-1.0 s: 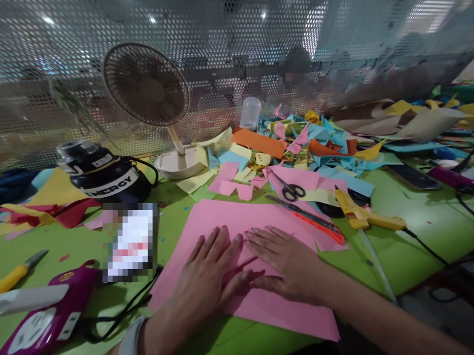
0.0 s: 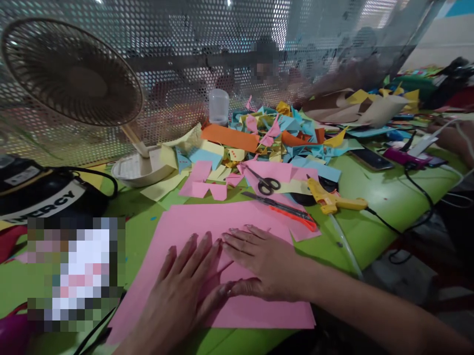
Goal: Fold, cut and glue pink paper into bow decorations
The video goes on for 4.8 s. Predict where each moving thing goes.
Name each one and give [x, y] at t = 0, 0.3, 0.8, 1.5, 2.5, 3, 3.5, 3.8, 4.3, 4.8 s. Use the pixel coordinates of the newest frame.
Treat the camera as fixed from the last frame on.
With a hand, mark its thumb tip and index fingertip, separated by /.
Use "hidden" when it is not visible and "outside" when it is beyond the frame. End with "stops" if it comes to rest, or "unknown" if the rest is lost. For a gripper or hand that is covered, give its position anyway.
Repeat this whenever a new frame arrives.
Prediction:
folded pink paper piece: [221, 251] [223, 253] [223, 254] [226, 252] [233, 240] [220, 245] [218, 255] [215, 263] [218, 258] [210, 254]
left hand: [223, 288]/[221, 244] [225, 287]/[222, 245] [229, 285]/[222, 243] [231, 289]/[225, 242] [236, 317]/[234, 251] [234, 330]/[234, 254] outside/[203, 287] outside/[194, 295] outside/[194, 295] [155, 326]/[175, 262]
right hand: [230, 297]/[220, 246] [234, 304]/[223, 248] [238, 300]/[225, 251] [239, 298]/[225, 251] [256, 276]/[261, 230] [227, 316]/[233, 242] [248, 299]/[257, 230] [241, 300]/[256, 228] [249, 287]/[259, 230] [240, 248]/[248, 224]

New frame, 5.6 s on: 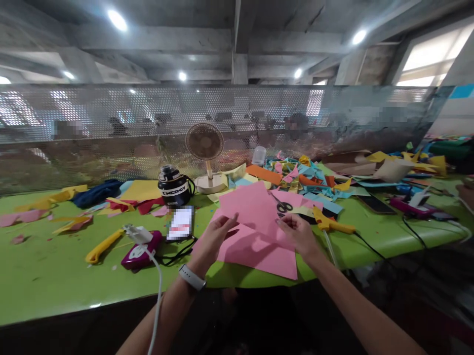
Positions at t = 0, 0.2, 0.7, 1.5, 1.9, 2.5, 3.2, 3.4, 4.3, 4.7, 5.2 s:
folded pink paper piece: [252, 208] [255, 206] [248, 237] [250, 230] [249, 222] [250, 222] [252, 219] stops
left hand: [236, 214]/[238, 219] [245, 213]/[247, 215] [234, 231]/[243, 233] [237, 251]/[240, 235] [238, 224]/[235, 232] [239, 223]/[238, 223] [256, 260]/[262, 232] stops
right hand: [277, 220]/[280, 226] [275, 219]/[279, 211] [272, 230]/[262, 232] [275, 241]/[259, 227] [263, 221]/[273, 230] [263, 221]/[268, 224] [263, 220]/[269, 225] [264, 219]/[269, 224] [268, 221]/[268, 223] [267, 221]/[267, 217] [266, 215]/[269, 221]

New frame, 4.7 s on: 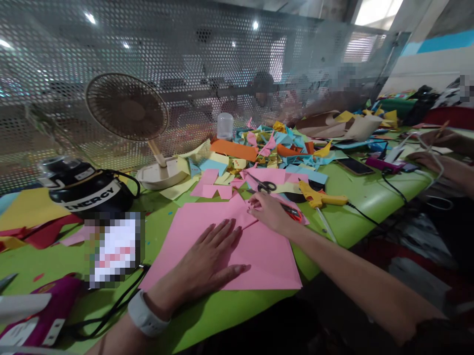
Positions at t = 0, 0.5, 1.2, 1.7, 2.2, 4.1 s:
folded pink paper piece: [234, 212] [233, 212] [233, 213] [231, 213] [227, 222] [229, 224]
right hand: [250, 210]/[249, 205] [247, 204]/[253, 211] [249, 209]/[251, 210] [243, 220]/[238, 204] [257, 215]/[242, 204] [240, 233]/[255, 229]

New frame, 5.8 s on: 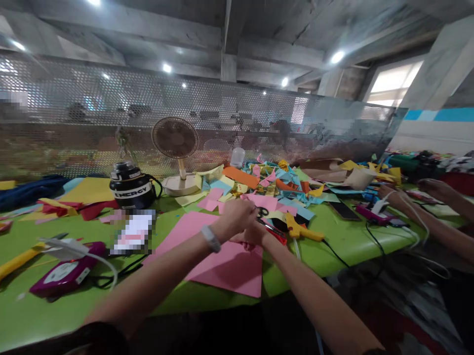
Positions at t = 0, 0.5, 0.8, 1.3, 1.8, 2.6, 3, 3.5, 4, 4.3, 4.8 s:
folded pink paper piece: [231, 235] [225, 229] stops
orange utility knife: [274, 232] [262, 226] [266, 228] [261, 229] [263, 228] [262, 238] [258, 241] [251, 244] [245, 247] stops
left hand: [256, 210]/[249, 215] [222, 265]/[227, 236] unknown

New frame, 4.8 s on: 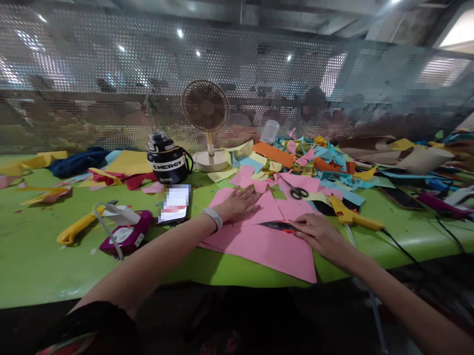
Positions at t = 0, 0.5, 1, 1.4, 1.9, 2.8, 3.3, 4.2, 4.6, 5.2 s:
folded pink paper piece: [261, 209] [262, 210] [262, 210] [262, 211] [262, 213] [263, 200] [250, 187] [253, 203] stops
orange utility knife: [287, 228] [281, 228] [272, 230] [266, 231] [299, 203] [304, 196] stops
right hand: [295, 231]/[285, 227] [289, 231]/[279, 227] [282, 232]/[272, 228] [273, 233]/[264, 229] [301, 208]/[293, 203] [264, 180]/[269, 187] [262, 190]/[279, 198] [270, 190]/[269, 189] [261, 214]/[257, 218] [264, 212]/[266, 215]

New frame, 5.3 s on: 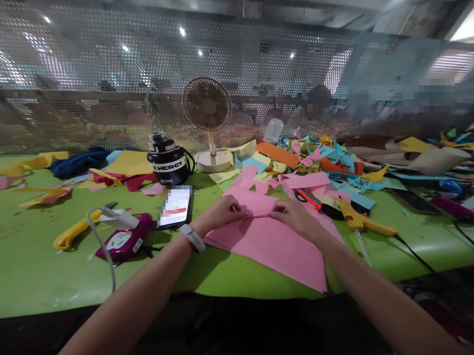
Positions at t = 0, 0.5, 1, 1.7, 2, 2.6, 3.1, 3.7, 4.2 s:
folded pink paper piece: [257, 205] [254, 205] [250, 204] [254, 203] [263, 205] [269, 206] stops
left hand: [251, 215]/[240, 218] [249, 212]/[239, 217] [236, 204]/[229, 207] [279, 242]/[267, 209] [277, 241]/[266, 212] [274, 241]/[270, 217] [268, 238]/[265, 215] [272, 243]/[255, 211] [265, 246]/[253, 213]
right hand: [270, 213]/[273, 217] [266, 214]/[269, 217] [266, 211]/[271, 216] [265, 210]/[272, 216] [275, 211]/[283, 217] [283, 206]/[281, 207] [260, 228]/[264, 209] [270, 230]/[280, 209] [282, 219]/[289, 211]

